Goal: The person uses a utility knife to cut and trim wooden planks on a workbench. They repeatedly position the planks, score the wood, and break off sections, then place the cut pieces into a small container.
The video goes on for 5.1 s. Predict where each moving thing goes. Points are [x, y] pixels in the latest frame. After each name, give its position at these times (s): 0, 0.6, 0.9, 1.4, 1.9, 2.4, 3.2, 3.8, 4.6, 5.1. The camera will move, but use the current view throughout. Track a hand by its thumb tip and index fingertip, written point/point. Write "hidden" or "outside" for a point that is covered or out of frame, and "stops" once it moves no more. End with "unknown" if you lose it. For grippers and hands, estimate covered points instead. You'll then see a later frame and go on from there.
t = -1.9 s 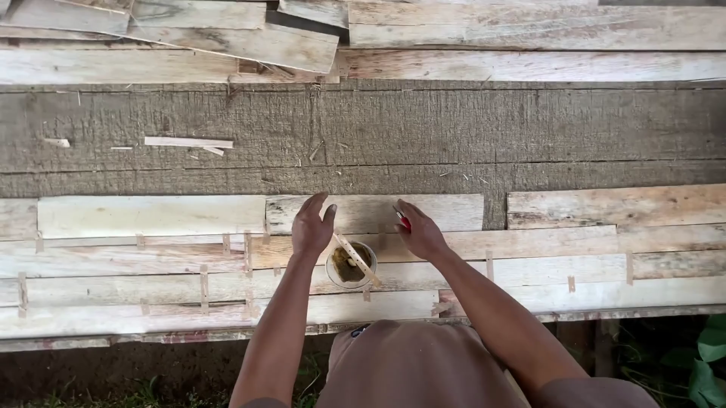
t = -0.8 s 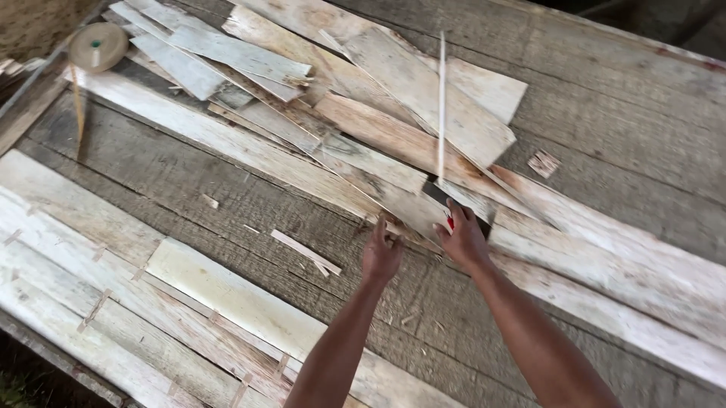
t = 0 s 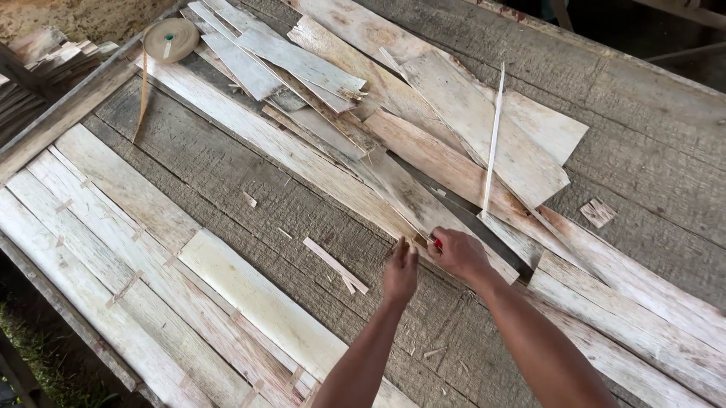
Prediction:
red utility knife: [437, 243] outside outside outside outside outside outside outside [287, 361] [275, 249]
long veneer strip with dark green stain: [335, 181] [393, 268] [395, 301] [383, 371] [372, 393] [387, 383] outside [295, 379] [236, 294] [249, 182]
left hand: [416, 247]/[405, 237] [416, 294]/[409, 287] [412, 326]/[405, 315] [393, 385]/[392, 358] [371, 384]/[376, 369] [392, 383]/[392, 374] outside [272, 353]/[278, 345] [185, 263]/[191, 256] [226, 169]/[239, 166]
right hand: [427, 246]/[437, 244] [517, 392]/[515, 383] outside outside outside outside outside outside [317, 331]/[315, 334] [303, 222]/[300, 229]

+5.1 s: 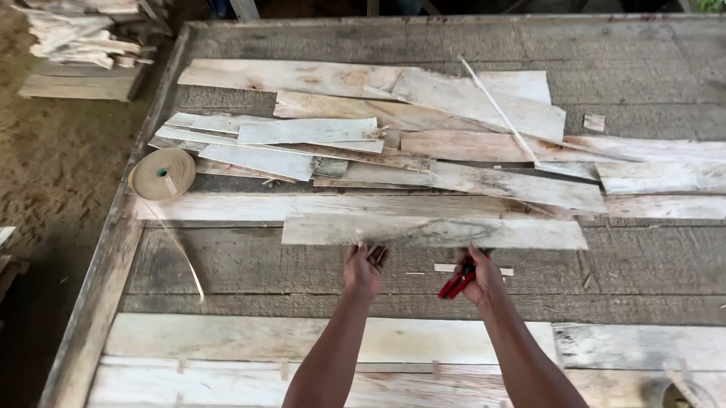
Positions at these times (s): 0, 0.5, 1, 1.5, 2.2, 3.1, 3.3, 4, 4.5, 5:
red utility knife: [458, 280] [404, 197] [432, 159] [449, 147] [396, 175] [397, 129] [394, 132] [397, 152] [398, 140] [399, 142]
long veneer strip with dark green stain: [434, 232] [354, 144] [337, 131] [341, 118] [341, 118] [373, 123] [369, 126] [356, 130] [343, 123] [345, 124]
wide white veneer piece: [259, 161] [259, 161] [259, 161] [257, 166] hidden hidden hidden hidden [249, 137] [256, 145]
long brown mottled veneer strip: hidden hidden hidden [290, 129] [281, 159] [288, 165] [289, 166] [287, 162] [276, 140] [284, 138]
short white veneer piece with ragged end: [306, 130] [306, 130] [306, 130] [306, 130] [306, 130] [337, 97] [335, 99] stops
medium pale veneer strip: [227, 124] [227, 124] [227, 124] [227, 124] [227, 124] [308, 110] [306, 112] [305, 134] stops
left hand: [363, 245]/[366, 238] [306, 168]/[309, 161] [307, 168]/[309, 162] [297, 172]/[293, 177] [300, 177]/[297, 182] [299, 178]/[296, 182] [300, 178]/[297, 182] [300, 177]/[298, 179] [303, 147]/[302, 152] [303, 155]/[299, 158]
right hand: [468, 242]/[466, 251] [397, 173]/[409, 168] [390, 162]/[391, 154] [411, 144]/[413, 141] [390, 177]/[384, 165] [393, 129]/[387, 118] [388, 132]/[382, 120] [389, 158]/[392, 138] [396, 142]/[399, 139] [393, 143]/[399, 140]

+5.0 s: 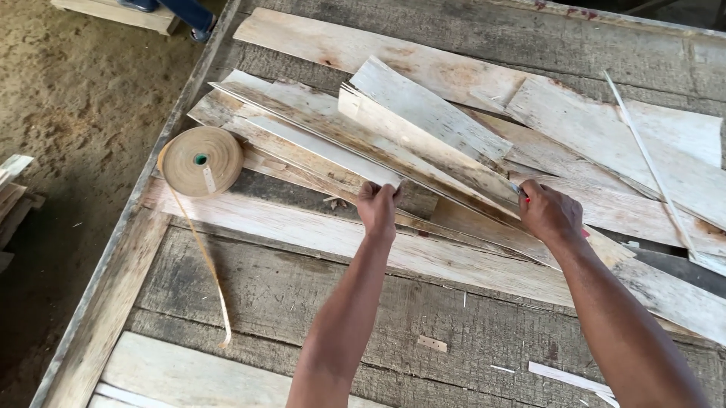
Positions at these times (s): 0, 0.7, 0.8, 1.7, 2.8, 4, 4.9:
red utility knife: [526, 198] [529, 218] [527, 230] outside outside outside outside
long veneer strip with dark green stain: [471, 170] [473, 174] [478, 182] [485, 388] outside outside outside
wide white veneer piece: [323, 148] [333, 202] [336, 211] [337, 211] [337, 211] hidden hidden
left hand: [393, 190]/[386, 193] [384, 278]/[360, 263] [388, 289]/[365, 274] [449, 350]/[440, 343] outside outside outside
right hand: [518, 198]/[525, 195] [523, 215]/[527, 208] [522, 228]/[526, 216] [643, 406]/outside outside outside outside

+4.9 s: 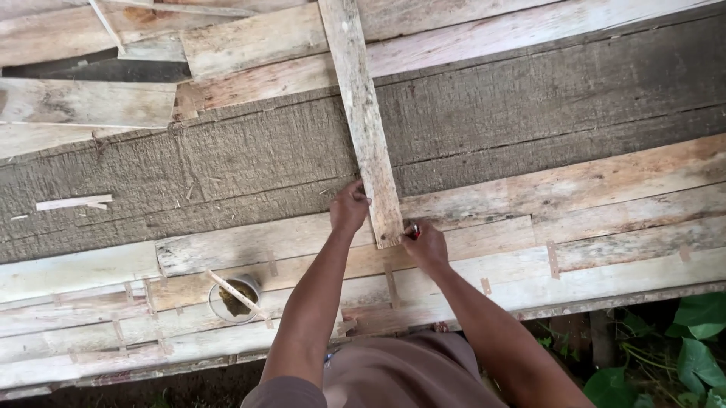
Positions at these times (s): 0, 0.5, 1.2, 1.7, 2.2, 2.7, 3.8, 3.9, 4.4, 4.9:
red utility knife: [413, 231] [413, 232] [412, 232] [415, 225] [412, 230] [420, 227] [397, 211] [397, 232] [398, 197] [403, 112]
long veneer strip with dark green stain: [363, 108] [367, 113] [367, 116] [368, 115] [365, 118] [365, 124] [350, 91] [338, 91] [282, 101] [263, 162]
left hand: [368, 200]/[362, 182] [370, 199]/[364, 185] [363, 196]/[363, 188] [369, 196]/[368, 190] [368, 199]/[364, 191] [391, 254]/[397, 226] [383, 206]/[360, 188] [380, 200]/[363, 183] [354, 196]/[354, 192] [370, 171]/[368, 162]
right hand: [399, 240]/[405, 238] [397, 239]/[404, 237] [395, 238]/[401, 235] [401, 234]/[406, 230] [397, 237]/[405, 236] [408, 234]/[412, 231] [383, 209]/[386, 202] [373, 215]/[372, 210] [389, 202]/[386, 193] [399, 114]/[399, 91]

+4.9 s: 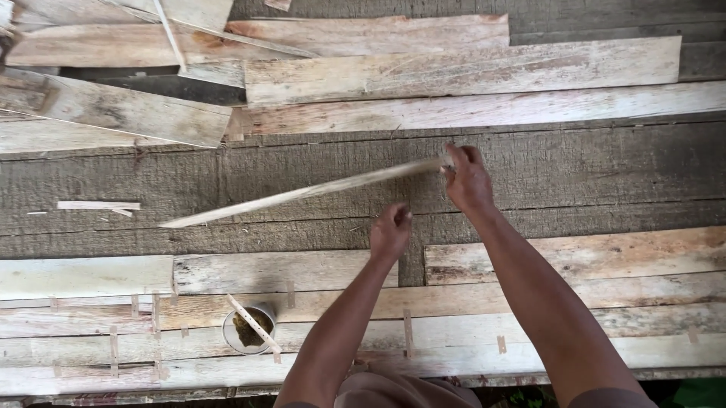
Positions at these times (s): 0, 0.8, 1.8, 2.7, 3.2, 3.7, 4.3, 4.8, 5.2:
red utility knife: [449, 165] [447, 216] [417, 170] [421, 198] [418, 172] [416, 169] [414, 178] [422, 204] [449, 171]
long veneer strip with dark green stain: [306, 193] [308, 190] [309, 201] [306, 201] [306, 200] [304, 199] [304, 199] [304, 200] [287, 199]
left hand: [409, 215]/[406, 206] [402, 182]/[403, 159] [403, 198]/[411, 163] [405, 186]/[408, 161] [401, 193]/[408, 162] [400, 193]/[408, 160] [396, 196]/[407, 158] [402, 185]/[405, 158] [400, 192]/[399, 164]
right hand: [445, 167]/[448, 146] [427, 169]/[431, 191] [422, 181]/[427, 173] [423, 218]/[432, 202] [416, 183]/[423, 181] [413, 179]/[421, 173] [416, 199]/[425, 182] [418, 225]/[430, 207] [432, 179]/[451, 172]

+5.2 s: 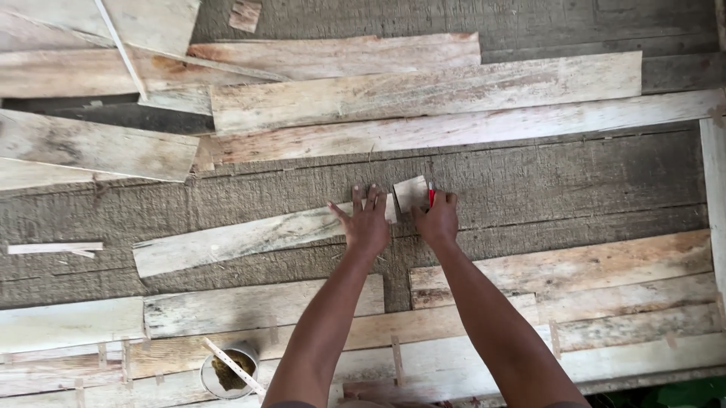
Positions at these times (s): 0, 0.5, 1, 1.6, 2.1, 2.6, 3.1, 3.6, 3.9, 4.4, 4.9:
red utility knife: [432, 195] [438, 172] [425, 181] [431, 240] [432, 246] [441, 251] [440, 246] [438, 258] [440, 294] [426, 307] [427, 305]
long veneer strip with dark green stain: [267, 235] [265, 237] [270, 234] [283, 244] [287, 252] [292, 260] [297, 263] [296, 237] [345, 203] [395, 198] [390, 198]
small square veneer offcut: [411, 194] [411, 154] [390, 87] [390, 87] hidden hidden hidden hidden hidden hidden hidden
left hand: [384, 220]/[381, 191] [391, 197]/[375, 161] [349, 236]/[343, 196] [361, 252]/[365, 224] [365, 263]/[368, 234] [374, 270]/[377, 241] [364, 268]/[369, 239] [364, 270]/[379, 244] [380, 275]/[405, 262] [396, 269]/[417, 265] [398, 269]/[415, 264]
right hand: [416, 204]/[434, 196] [426, 160]/[428, 157] [406, 181]/[415, 175] [416, 239]/[419, 229] [415, 253]/[419, 240] [427, 258]/[429, 244] [424, 250]/[427, 237] [425, 270]/[425, 253] [431, 307]/[432, 302] [416, 315]/[420, 312] [418, 313]/[422, 312]

